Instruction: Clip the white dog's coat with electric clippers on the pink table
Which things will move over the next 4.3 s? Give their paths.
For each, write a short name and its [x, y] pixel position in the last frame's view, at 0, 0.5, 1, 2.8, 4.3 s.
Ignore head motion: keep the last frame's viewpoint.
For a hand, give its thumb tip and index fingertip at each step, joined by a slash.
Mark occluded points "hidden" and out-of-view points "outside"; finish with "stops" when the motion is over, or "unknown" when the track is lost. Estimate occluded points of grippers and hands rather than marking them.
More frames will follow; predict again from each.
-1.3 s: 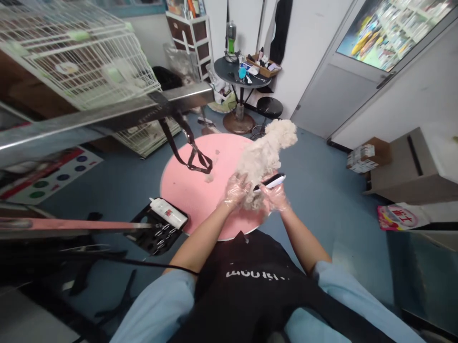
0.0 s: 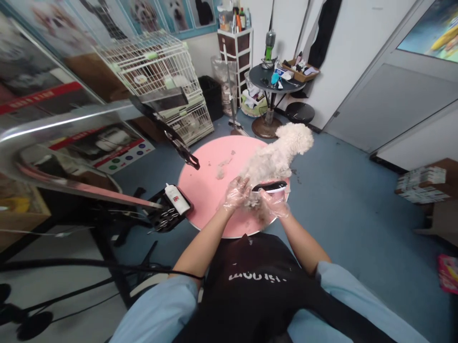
black and white electric clippers: [271, 188] [277, 186] [269, 187] hidden [269, 203]
left hand: [249, 188]/[247, 179] [248, 189]/[247, 179] [247, 188]/[245, 179] [250, 187]/[248, 178] [245, 201]/[235, 188]

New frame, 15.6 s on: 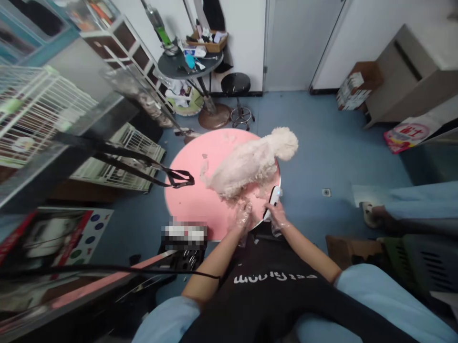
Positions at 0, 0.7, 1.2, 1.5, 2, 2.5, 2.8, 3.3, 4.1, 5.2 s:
black and white electric clippers: [273, 201] [304, 184] [282, 167] [269, 158] [269, 150] [272, 153] [269, 166] [270, 164] [272, 162] [263, 173]
small white dog: [249, 164] [245, 166] [242, 171] [238, 172] [238, 170] [241, 169] [241, 169] [241, 168] stops
right hand: [265, 204]/[270, 199] [298, 177]/[298, 185] unknown

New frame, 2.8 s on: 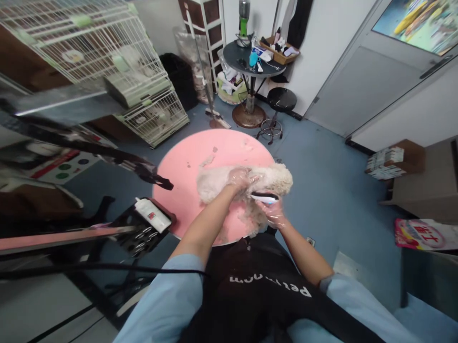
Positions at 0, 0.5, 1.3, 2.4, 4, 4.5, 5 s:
black and white electric clippers: [266, 198] [267, 197] [270, 196] [256, 200] [243, 203] [235, 205] [234, 203]
left hand: [259, 177]/[250, 170] [261, 176]/[252, 170] [260, 178]/[253, 169] [257, 175]/[249, 168] [243, 181]/[242, 172] stops

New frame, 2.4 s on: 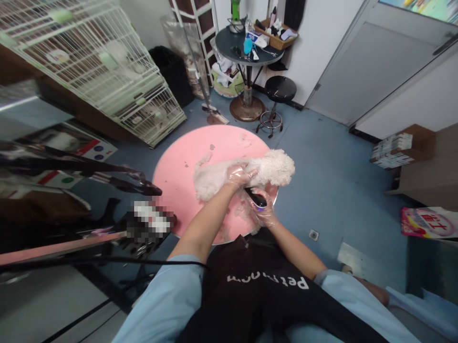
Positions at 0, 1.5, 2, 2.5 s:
black and white electric clippers: [256, 198] [242, 201] [235, 203] [234, 202]
left hand: [256, 172]/[248, 165] [243, 179]/[241, 169] stops
right hand: [250, 204]/[255, 195] [236, 201]/[242, 197] [231, 202]/[237, 197] [230, 199]/[237, 195]

